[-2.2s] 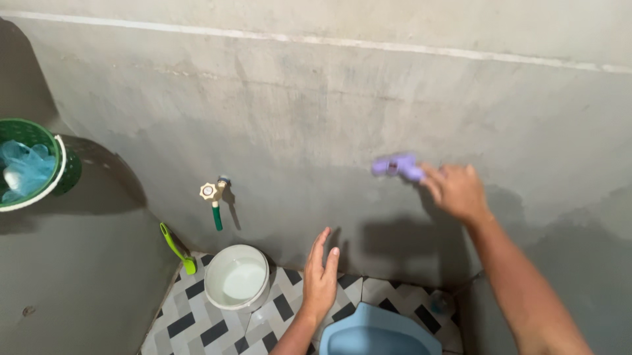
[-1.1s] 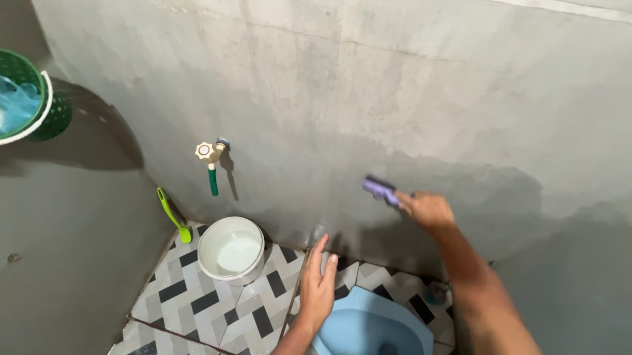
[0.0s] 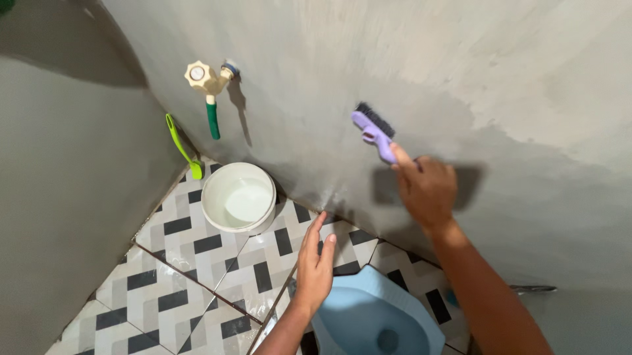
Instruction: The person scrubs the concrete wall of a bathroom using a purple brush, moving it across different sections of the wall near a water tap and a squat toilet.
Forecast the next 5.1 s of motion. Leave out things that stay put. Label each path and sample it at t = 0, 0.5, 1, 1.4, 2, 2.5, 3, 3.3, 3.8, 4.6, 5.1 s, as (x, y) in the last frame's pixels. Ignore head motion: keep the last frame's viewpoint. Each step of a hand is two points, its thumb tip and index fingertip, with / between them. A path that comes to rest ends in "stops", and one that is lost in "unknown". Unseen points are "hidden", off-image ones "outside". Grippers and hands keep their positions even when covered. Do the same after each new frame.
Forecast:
purple scrub brush: (376, 134) (359, 190) (355, 211) (336, 181) (326, 187) (350, 215) (380, 232) (378, 212) (428, 254) (441, 248) (450, 242)
left hand: (331, 236)/(323, 214) (320, 239)/(314, 220) (315, 238)/(310, 221) (317, 235)/(311, 220) (316, 237)/(309, 223) (317, 243)/(310, 228) (344, 251)/(339, 236) (357, 253)/(352, 238) (375, 259)/(372, 243) (399, 265)/(396, 248) (409, 271)/(405, 251)
right hand: (394, 167)/(392, 150) (381, 211)/(373, 196) (368, 218)/(359, 210) (349, 202)/(347, 192) (338, 204)/(336, 193) (362, 226)/(359, 220) (393, 242)/(386, 235) (394, 234)/(392, 222) (439, 265)/(436, 257) (462, 266)/(455, 256) (470, 261)/(463, 246)

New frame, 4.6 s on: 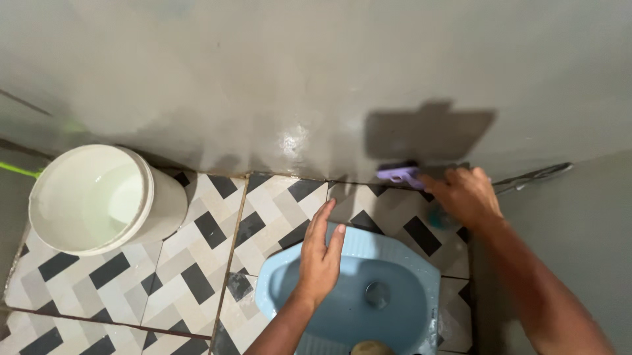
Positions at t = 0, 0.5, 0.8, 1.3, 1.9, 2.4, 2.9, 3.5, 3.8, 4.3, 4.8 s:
purple scrub brush: (402, 176) (408, 163) (418, 117) (423, 130) (427, 156) (401, 34) outside hidden hidden hidden hidden
left hand: (341, 225)/(332, 200) (348, 234)/(335, 202) (342, 228)/(327, 182) (345, 229)/(328, 177) (366, 227)/(344, 173) (329, 208)/(305, 141) unknown
right hand: (435, 191)/(423, 180) (443, 180)/(428, 162) (467, 153)/(463, 131) (478, 163)/(464, 140) (471, 179)/(450, 162) (464, 114)/(472, 58) (502, 48)/outside unknown

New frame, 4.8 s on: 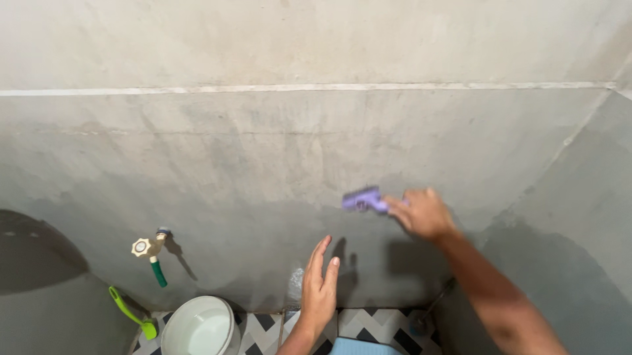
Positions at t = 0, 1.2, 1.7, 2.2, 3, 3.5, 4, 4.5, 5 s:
purple scrub brush: (366, 201) (407, 222) (411, 182) (452, 188) (444, 227) (430, 240) (396, 269) (392, 273) (409, 264)
left hand: (335, 259)/(328, 238) (380, 259)/(374, 239) (388, 255)/(383, 235) (374, 261)/(369, 242) (364, 269)/(362, 250) (354, 278)/(352, 260) (343, 280)/(342, 263) (346, 282)/(345, 266) (354, 291)/(351, 277)
right hand: (391, 212)/(385, 199) (436, 238)/(427, 223) (423, 209)/(431, 195) (437, 215)/(448, 206) (430, 243)/(431, 237) (419, 252)/(420, 243) (392, 275)/(388, 266) (385, 282)/(381, 274) (402, 275)/(400, 265)

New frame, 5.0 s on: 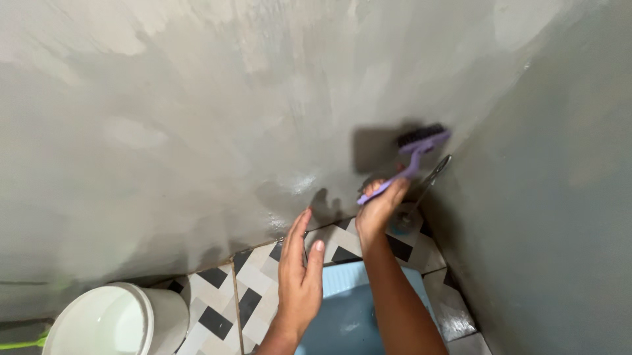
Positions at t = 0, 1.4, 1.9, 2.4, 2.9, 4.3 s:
purple scrub brush: (413, 156) (331, 224) (383, 210) (403, 207) (370, 210) (537, 130)
left hand: (317, 243)/(307, 214) (293, 247)/(285, 224) (292, 255)/(284, 231) (295, 251)/(289, 229) (292, 251)/(285, 228) (478, 337)/(443, 245)
right hand: (405, 178)/(396, 164) (332, 219)/(327, 228) (390, 204)/(378, 211) (404, 207)/(393, 210) (375, 207)/(367, 211) (557, 161)/(550, 144)

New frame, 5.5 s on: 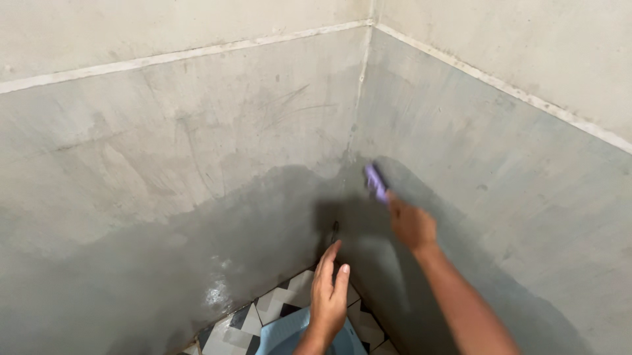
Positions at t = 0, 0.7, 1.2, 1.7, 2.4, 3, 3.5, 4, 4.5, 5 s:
purple scrub brush: (377, 184) (407, 245) (402, 202) (384, 230) (363, 220) (354, 236) (352, 270) (353, 294) (343, 284) (351, 301)
left hand: (344, 266)/(337, 243) (359, 298)/(350, 270) (351, 304)/(343, 275) (337, 292)/(332, 270) (331, 276)/(324, 260) (328, 281)/(321, 264) (319, 287)/(314, 273) (312, 292)/(308, 280) (314, 300)/(309, 288) (316, 305)/(311, 292)
right hand: (392, 203)/(389, 200) (422, 269)/(415, 253) (416, 233)/(414, 221) (394, 252)/(393, 242) (373, 245)/(370, 232) (364, 257)/(361, 246) (359, 286)/(356, 273) (357, 305)/(355, 292) (348, 292)/(345, 282) (354, 308)/(352, 298)

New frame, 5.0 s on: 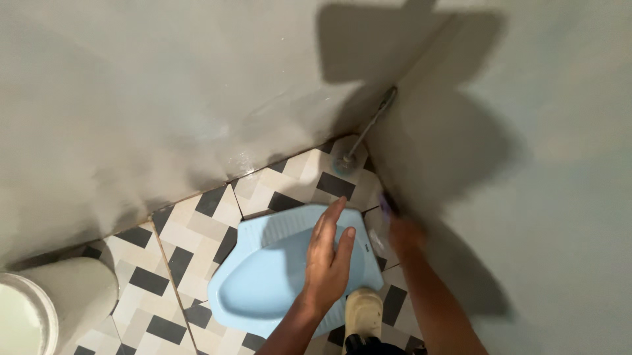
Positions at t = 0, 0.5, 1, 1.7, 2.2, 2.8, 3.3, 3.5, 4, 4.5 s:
purple scrub brush: (387, 206) (405, 192) (458, 182) outside outside hidden hidden hidden hidden hidden
left hand: (350, 228)/(341, 199) (387, 243)/(376, 206) (454, 302)/(431, 237) unknown
right hand: (391, 216)/(389, 201) (414, 221)/(415, 200) (473, 225)/(471, 198) outside outside unknown

